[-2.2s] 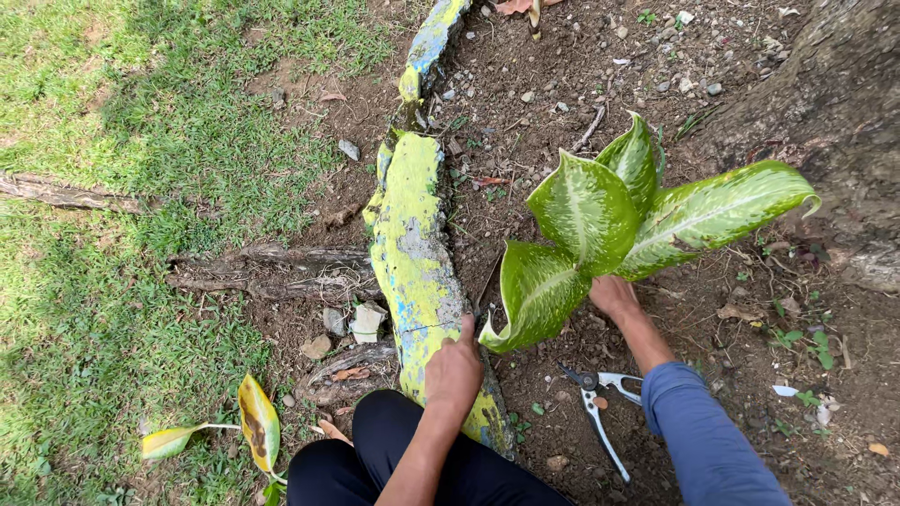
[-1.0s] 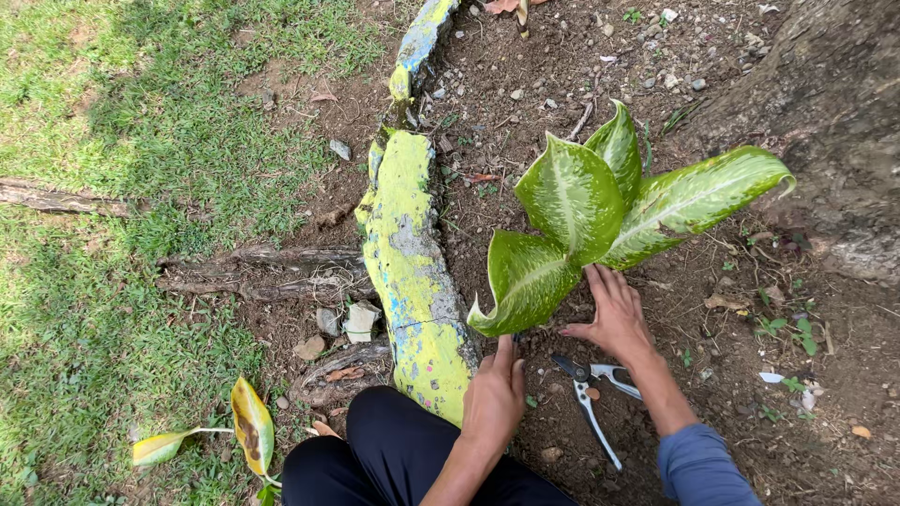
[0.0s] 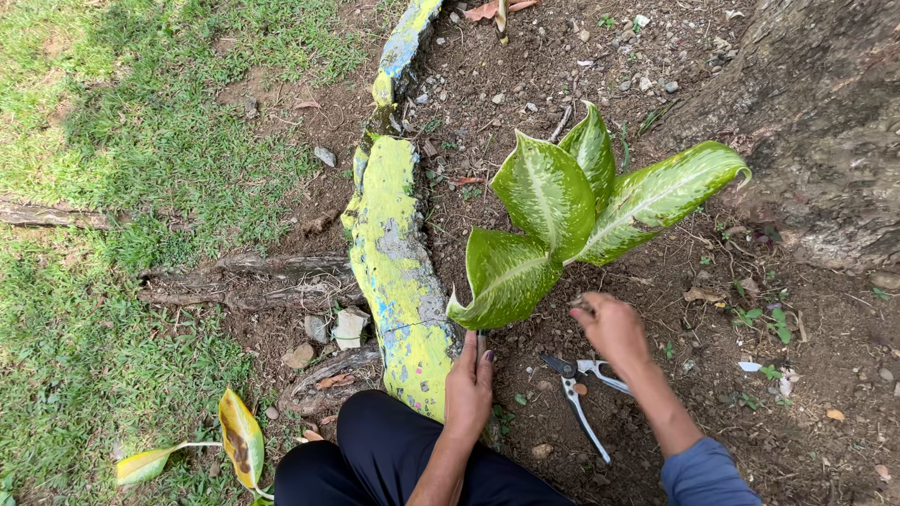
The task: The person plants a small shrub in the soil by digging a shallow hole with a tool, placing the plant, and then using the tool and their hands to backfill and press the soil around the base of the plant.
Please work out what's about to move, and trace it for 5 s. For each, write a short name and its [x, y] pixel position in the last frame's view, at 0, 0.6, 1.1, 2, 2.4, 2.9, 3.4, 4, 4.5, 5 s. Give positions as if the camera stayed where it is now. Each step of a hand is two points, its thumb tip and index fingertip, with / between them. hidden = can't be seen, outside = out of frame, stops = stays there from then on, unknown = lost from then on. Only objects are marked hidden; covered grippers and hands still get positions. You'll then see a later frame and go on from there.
machete with wooden handle: [481, 337] [471, 373] [486, 359] [480, 351] [485, 350] [492, 350] [498, 349] [493, 336] [481, 339] [477, 334]
left hand: [487, 357]/[469, 327] [466, 405]/[463, 377] [486, 400]/[480, 362] [479, 362]/[477, 341] [483, 340]/[487, 339] [489, 374]/[483, 349] [499, 374]/[490, 351] [498, 365]/[485, 327] [488, 358]/[469, 328] [485, 357]/[464, 325]
right hand: [580, 317]/[584, 306] [524, 340]/[576, 271] [556, 293]/[574, 266] [584, 288]/[591, 280] [559, 270]/[558, 270] [591, 267]/[584, 259] [551, 328]/[574, 268] [593, 270]/[598, 277] [555, 295]/[569, 293] [610, 305]/[627, 305]

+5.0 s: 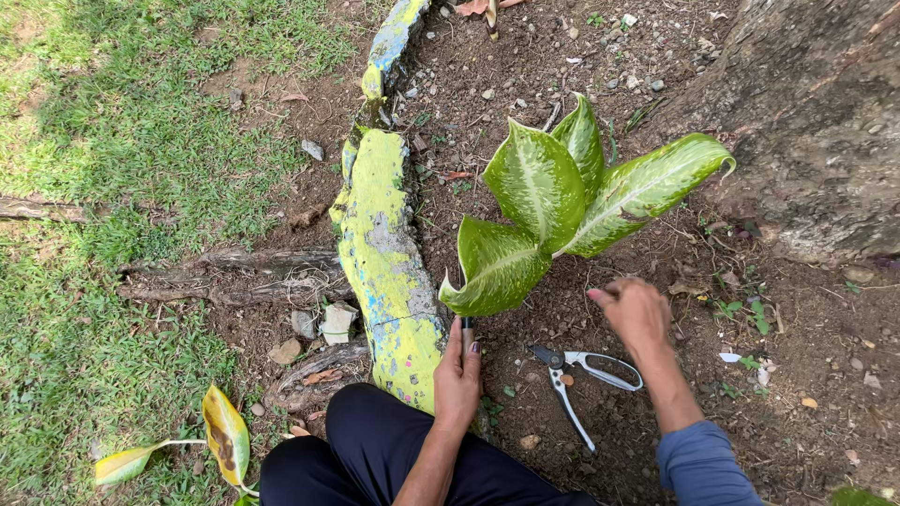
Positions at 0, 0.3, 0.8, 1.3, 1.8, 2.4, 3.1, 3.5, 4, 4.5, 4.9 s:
machete with wooden handle: [467, 326] [467, 324] [470, 328] [459, 301] [406, 299] [400, 110] [396, 9] [407, 47] [427, 70] outside outside
pruning shears with white handles: [571, 375] [571, 375] [571, 375] [562, 368] [444, 308] [478, 232] [456, 138] [478, 134] [514, 142] [636, 91] [603, 46]
left hand: [475, 349]/[455, 317] [476, 353]/[458, 321] [479, 357]/[455, 326] [470, 349]/[446, 315] [412, 339]/[393, 311] [388, 153]/[388, 117] [381, 46]/[383, 14] [397, 71]/[394, 51] [412, 94]/[416, 77] [453, 31]/outside [472, 25]/outside
right hand: [596, 299]/[613, 300] [613, 298]/[607, 302] [628, 299]/[664, 283] [578, 391]/[572, 335] [445, 334]/[460, 295] [467, 259]/[512, 229] [461, 167]/[492, 139] [472, 163]/[513, 144] [507, 169]/[510, 177] [612, 99]/[655, 102] [577, 90]/[619, 59]

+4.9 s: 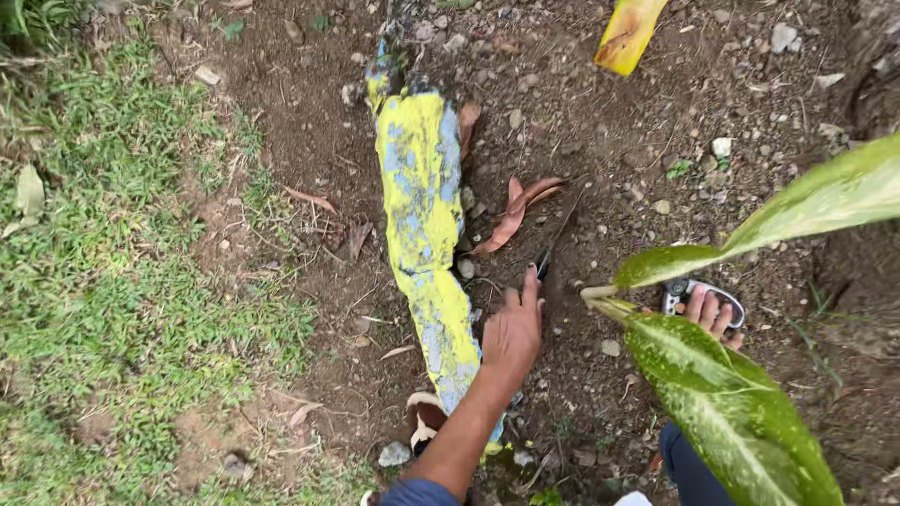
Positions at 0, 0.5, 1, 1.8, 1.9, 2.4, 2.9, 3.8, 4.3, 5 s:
machete with wooden handle: [546, 261] [539, 229] [498, 290] [504, 295] [497, 301] [511, 303] [519, 298] [509, 293] [500, 291] [568, 306]
pruning shears with white handles: [697, 298] [681, 307] [668, 314] [641, 293] [640, 293] [640, 288] [646, 284] [665, 290] stops
bunch of dry reddish-brown leaves: [512, 216] [512, 216] [512, 216] [512, 216] [512, 216] [512, 216] [512, 216] [512, 216] [497, 194] [390, 251]
left hand: [542, 305]/[531, 268] [535, 251]/[535, 225] [490, 305]/[488, 310] [495, 322]/[491, 309] [487, 321]/[484, 307] [503, 338]/[507, 325] [515, 326]/[509, 303] [497, 335]/[500, 302] [489, 338]/[490, 303] [533, 343]/[544, 324]
right hand: [649, 307]/[700, 286] [620, 338]/[660, 324] [611, 326]/[650, 309] [605, 307]/[648, 291] [606, 308]/[648, 291] [607, 301]/[648, 285] [611, 297]/[653, 280] [512, 245]/[510, 226] [514, 205]/[510, 192] [577, 335]/[570, 330]

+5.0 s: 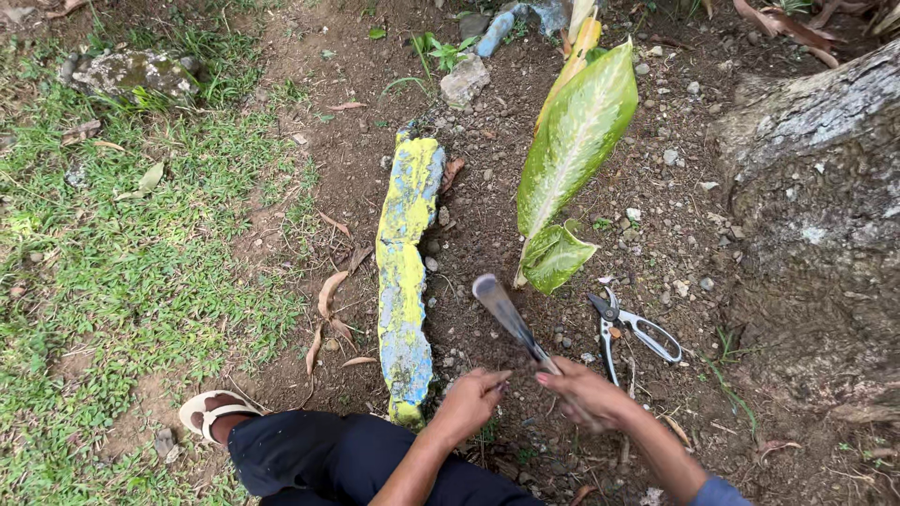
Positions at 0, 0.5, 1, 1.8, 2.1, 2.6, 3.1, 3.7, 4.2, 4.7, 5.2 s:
machete with wooden handle: [532, 346] [565, 316] [593, 318] [570, 301] [603, 354] [602, 326] [598, 340] [602, 334] [572, 367] [569, 363] [541, 348]
left hand: [497, 389]/[507, 367] [477, 359]/[472, 335] [457, 344]/[451, 320] [457, 344]/[452, 322] [458, 337]/[454, 316] [458, 332]/[452, 312] [459, 335]/[453, 315] stops
right hand: [542, 377]/[535, 371] [570, 334]/[579, 313] [597, 337]/[604, 318] [571, 321]/[572, 294] [611, 359]/[603, 342] [610, 348]/[607, 328] [612, 358]/[609, 339] [604, 367]/[606, 357] [612, 394]/[587, 364] [585, 386]/[571, 362] [548, 363]/[543, 343]

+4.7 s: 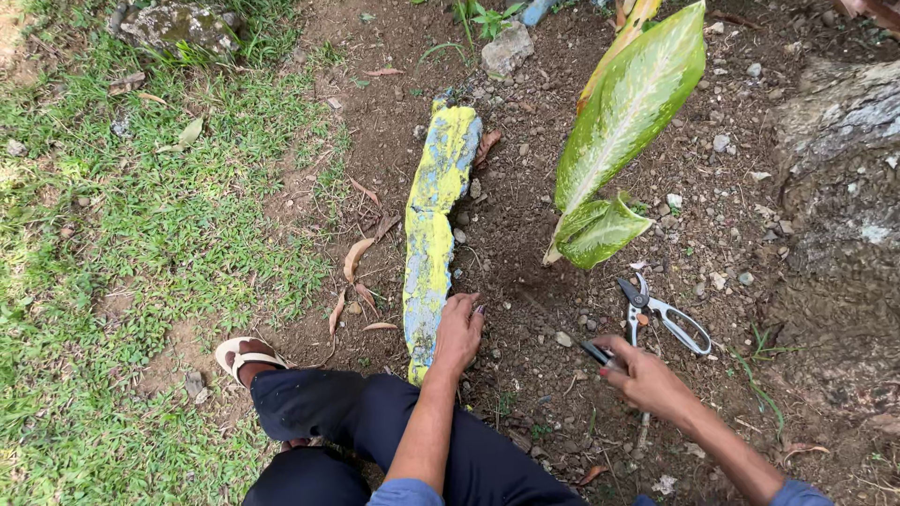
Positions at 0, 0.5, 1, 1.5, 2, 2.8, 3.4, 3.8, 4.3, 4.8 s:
machete with wooden handle: [588, 347] [560, 331] [521, 330] [492, 298] [505, 303] [530, 336] [524, 345] [525, 324] [505, 331] [551, 358]
right hand: [603, 371]/[590, 346] [566, 346]/[562, 326] [531, 348]/[527, 333] [500, 317]/[498, 300] [509, 325]/[510, 304] [554, 359]/[538, 337] [539, 356]/[528, 343] [527, 329]/[518, 314] [513, 339]/[507, 325] [565, 366]/[550, 354]

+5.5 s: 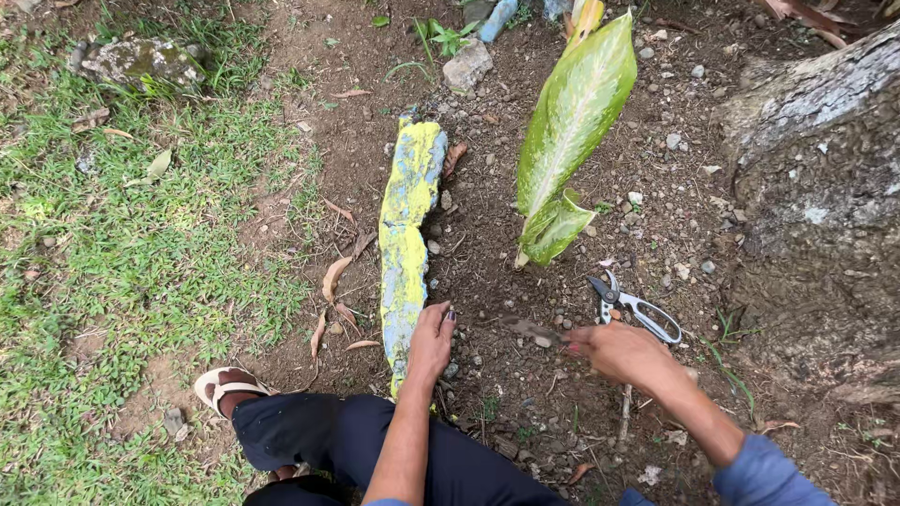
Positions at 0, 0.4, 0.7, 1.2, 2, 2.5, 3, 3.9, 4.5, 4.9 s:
machete with wooden handle: [560, 337] [535, 349] [587, 326] [579, 352] [615, 313] [615, 313] [606, 308] [575, 298] [582, 294] [574, 304]
right hand: [570, 351]/[560, 343] [551, 361]/[536, 346] [591, 335]/[581, 325] [594, 365]/[585, 349] [528, 352]/[537, 324] [565, 352]/[535, 338] [623, 335]/[641, 303] [575, 322]/[587, 301] [584, 309]/[588, 285] [581, 318]/[576, 305]

